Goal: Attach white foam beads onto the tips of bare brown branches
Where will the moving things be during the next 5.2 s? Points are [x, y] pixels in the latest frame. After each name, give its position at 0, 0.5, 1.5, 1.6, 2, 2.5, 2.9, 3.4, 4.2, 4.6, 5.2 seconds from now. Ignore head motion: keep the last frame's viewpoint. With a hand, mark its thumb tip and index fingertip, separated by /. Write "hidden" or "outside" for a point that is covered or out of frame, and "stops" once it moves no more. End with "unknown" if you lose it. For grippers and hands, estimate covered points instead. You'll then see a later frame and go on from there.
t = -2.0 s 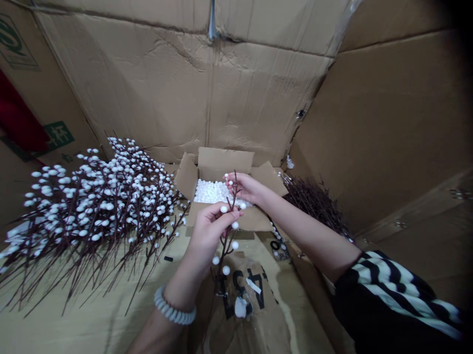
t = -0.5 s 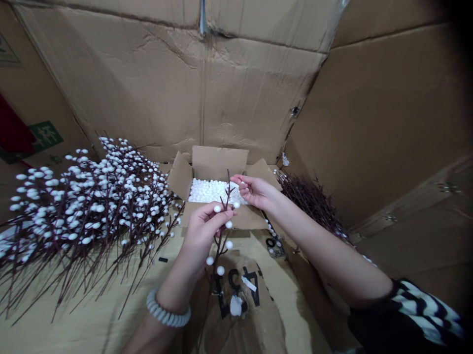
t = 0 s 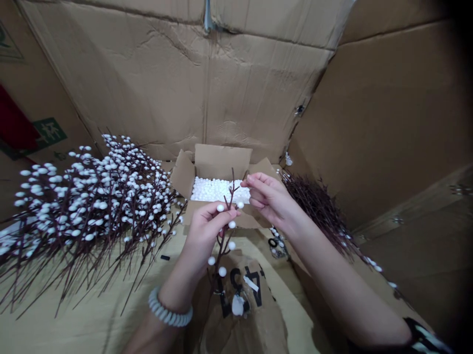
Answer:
white foam bead: [246, 189] [247, 197] [245, 202] [245, 202] [244, 203] [244, 209] [243, 210] [244, 210] [244, 213] stops
left hand: [238, 211]/[239, 214] [243, 213]/[238, 223] [239, 213]/[235, 225] [239, 213]/[234, 225] [239, 214]/[230, 228] [238, 215]/[231, 228] [238, 215]/[229, 228] [239, 216]/[229, 228] [242, 218]/[230, 229] stops
right hand: [243, 176]/[250, 182] [245, 196]/[248, 196] [244, 202]/[247, 203] [244, 201]/[246, 203] [242, 204]/[244, 207] [242, 208]/[244, 213] [242, 210]/[244, 214] [246, 213]/[242, 209] [245, 214]/[243, 215] [245, 215]/[243, 217] [245, 216]/[242, 219]

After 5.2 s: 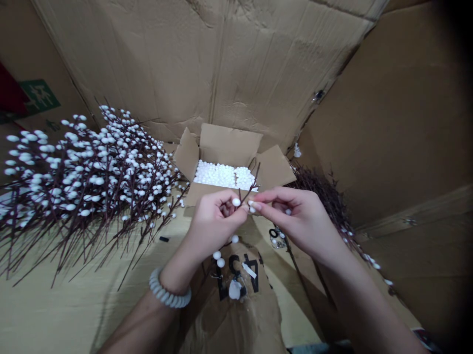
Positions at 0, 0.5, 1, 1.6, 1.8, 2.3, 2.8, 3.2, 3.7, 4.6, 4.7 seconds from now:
brown branch with white beads: [231, 229] [231, 230] [231, 231] [234, 231] [234, 229] [231, 236] [233, 240] [232, 239] stops
white foam bead: [251, 204] [250, 204] [249, 205] [255, 204] [256, 202] [257, 208] [254, 216] [253, 216] [253, 216] hidden hidden
white foam bead: [288, 211] [287, 211] [285, 211] hidden hidden hidden hidden [279, 216] [273, 198] [261, 197] [260, 196]
left hand: [249, 207]/[236, 217] [248, 207]/[236, 216] [248, 208]/[236, 215] [257, 209]/[243, 219] [256, 208]/[242, 219] [251, 199]/[250, 188] [253, 206]/[251, 208] [253, 206]/[249, 209] [254, 206]/[256, 209] [246, 201]/[251, 210] [246, 201]/[250, 210]
right hand: [253, 204]/[249, 206] [252, 204]/[248, 207] [249, 205]/[246, 207] [255, 208]/[255, 205] [257, 210]/[254, 200] [257, 216]/[250, 205] [263, 215]/[259, 207] [278, 208]/[281, 196] [275, 197]/[281, 195] [257, 200]/[263, 196] [255, 199]/[261, 196]

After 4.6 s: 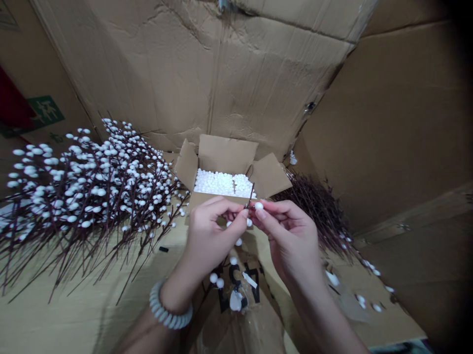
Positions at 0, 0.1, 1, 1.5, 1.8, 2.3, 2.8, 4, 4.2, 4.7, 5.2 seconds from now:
brown branch with white beads: [230, 247] [229, 247] [229, 246] [227, 246] [227, 243] [228, 248] [227, 250] [229, 251] [229, 252] [231, 226] [93, 152]
white foam bead: [259, 206] [257, 206] [254, 206] [250, 205] [250, 203] [256, 210] [257, 214] [258, 216] [258, 217] [265, 202] [125, 121]
white foam bead: hidden hidden hidden hidden hidden [261, 173] [248, 202] [248, 209] [248, 209] [256, 195] [112, 116]
left hand: [245, 211]/[250, 220] [245, 210]/[249, 220] [243, 210]/[246, 217] [241, 209]/[245, 213] [242, 208]/[245, 212] [247, 212]/[248, 220] [249, 214]/[249, 223] [251, 217]/[250, 224] [250, 217]/[249, 224] [258, 229]/[243, 198] [120, 145]/[104, 127]
right hand: [255, 209]/[260, 206] [253, 208]/[258, 205] [256, 206]/[257, 200] [236, 192]/[233, 188] [232, 186]/[229, 188] [257, 175]/[250, 168] [247, 205]/[247, 204] [248, 212]/[247, 213] [248, 213]/[246, 212] [255, 198]/[252, 194] [339, 200]/[322, 193]

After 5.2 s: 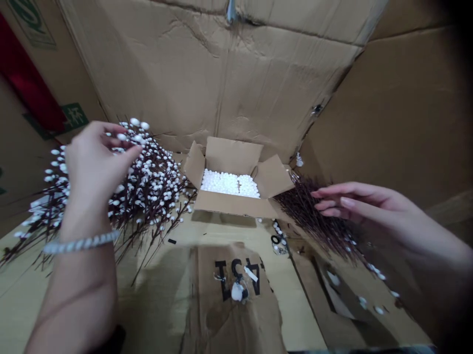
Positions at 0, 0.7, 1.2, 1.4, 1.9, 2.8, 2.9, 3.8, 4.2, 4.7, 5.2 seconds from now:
bare brown branch: hidden hidden hidden [340, 220] [350, 204] [278, 190] [277, 191] [246, 184] [242, 180] [250, 174] [252, 180]
small white glue applicator stick: [251, 273] [251, 273] [251, 273] [251, 273] [251, 273] [251, 273] [251, 273] [251, 273] [251, 273] [253, 274] [244, 287]
left hand: [140, 147]/[128, 131] [189, 178]/[194, 179] [210, 200]/[212, 201] [208, 199]/[209, 198] [219, 213]/[223, 222] [224, 216]/[212, 239] [225, 217]/[217, 236] [247, 228]/[247, 240] [234, 218]/[239, 218] [228, 213]/[234, 213] [231, 215]/[236, 216]
right hand: [334, 200]/[320, 193] [344, 258]/[330, 250] [346, 223]/[351, 221] [344, 220]/[342, 220] [354, 208]/[350, 206] [288, 208]/[285, 207] [285, 208]/[283, 206] [251, 219]/[249, 212] [260, 265]/[256, 262] [256, 276]/[255, 277] [250, 289]/[244, 292]

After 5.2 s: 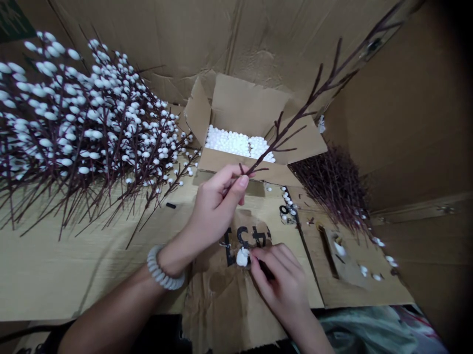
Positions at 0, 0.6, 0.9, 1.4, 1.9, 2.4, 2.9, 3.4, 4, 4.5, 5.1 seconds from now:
bare brown branch: [288, 126] [288, 127] [292, 130] [302, 132] [304, 132] [303, 133] [302, 139] [303, 139] [298, 140] stops
small white glue applicator stick: [250, 255] [252, 257] [284, 229] [282, 175] [279, 175] [290, 173] [290, 164] [317, 159] [331, 154] [307, 160] [313, 158]
left hand: [247, 177]/[254, 179] [247, 178]/[253, 180] [248, 180]/[251, 191] [251, 180]/[253, 189] [252, 181]/[254, 189] [252, 182]/[254, 190] [253, 183]/[256, 188] [252, 184]/[254, 193] stops
right hand: [256, 257]/[250, 260] [261, 262]/[253, 264] [285, 238]/[285, 235] [284, 182]/[284, 182] [280, 182]/[281, 182] [288, 179]/[291, 179] [288, 173]/[289, 172] [314, 167]/[319, 168] [326, 162]/[331, 163] [305, 167]/[308, 170] [311, 163]/[313, 166]

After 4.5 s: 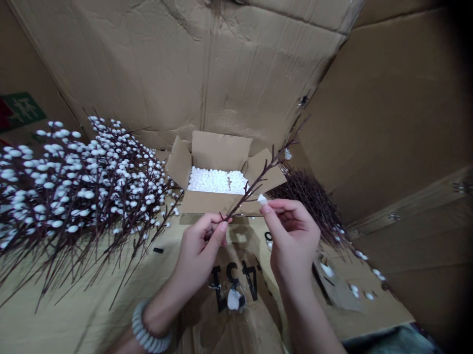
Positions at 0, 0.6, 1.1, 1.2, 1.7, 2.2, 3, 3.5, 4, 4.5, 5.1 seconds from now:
small white glue applicator stick: [262, 201] [266, 199] [272, 197] [274, 196] [266, 185] [266, 183] [290, 174] [284, 162] [313, 148] [318, 142] [315, 145]
right hand: [263, 205]/[266, 207] [266, 202]/[268, 204] [272, 201]/[274, 203] [275, 201]/[277, 203] [271, 193]/[269, 194] [271, 192]/[270, 192] [293, 180]/[294, 181] [288, 171]/[286, 172] [315, 156]/[318, 157] [322, 147]/[322, 150] [317, 150]/[321, 154]

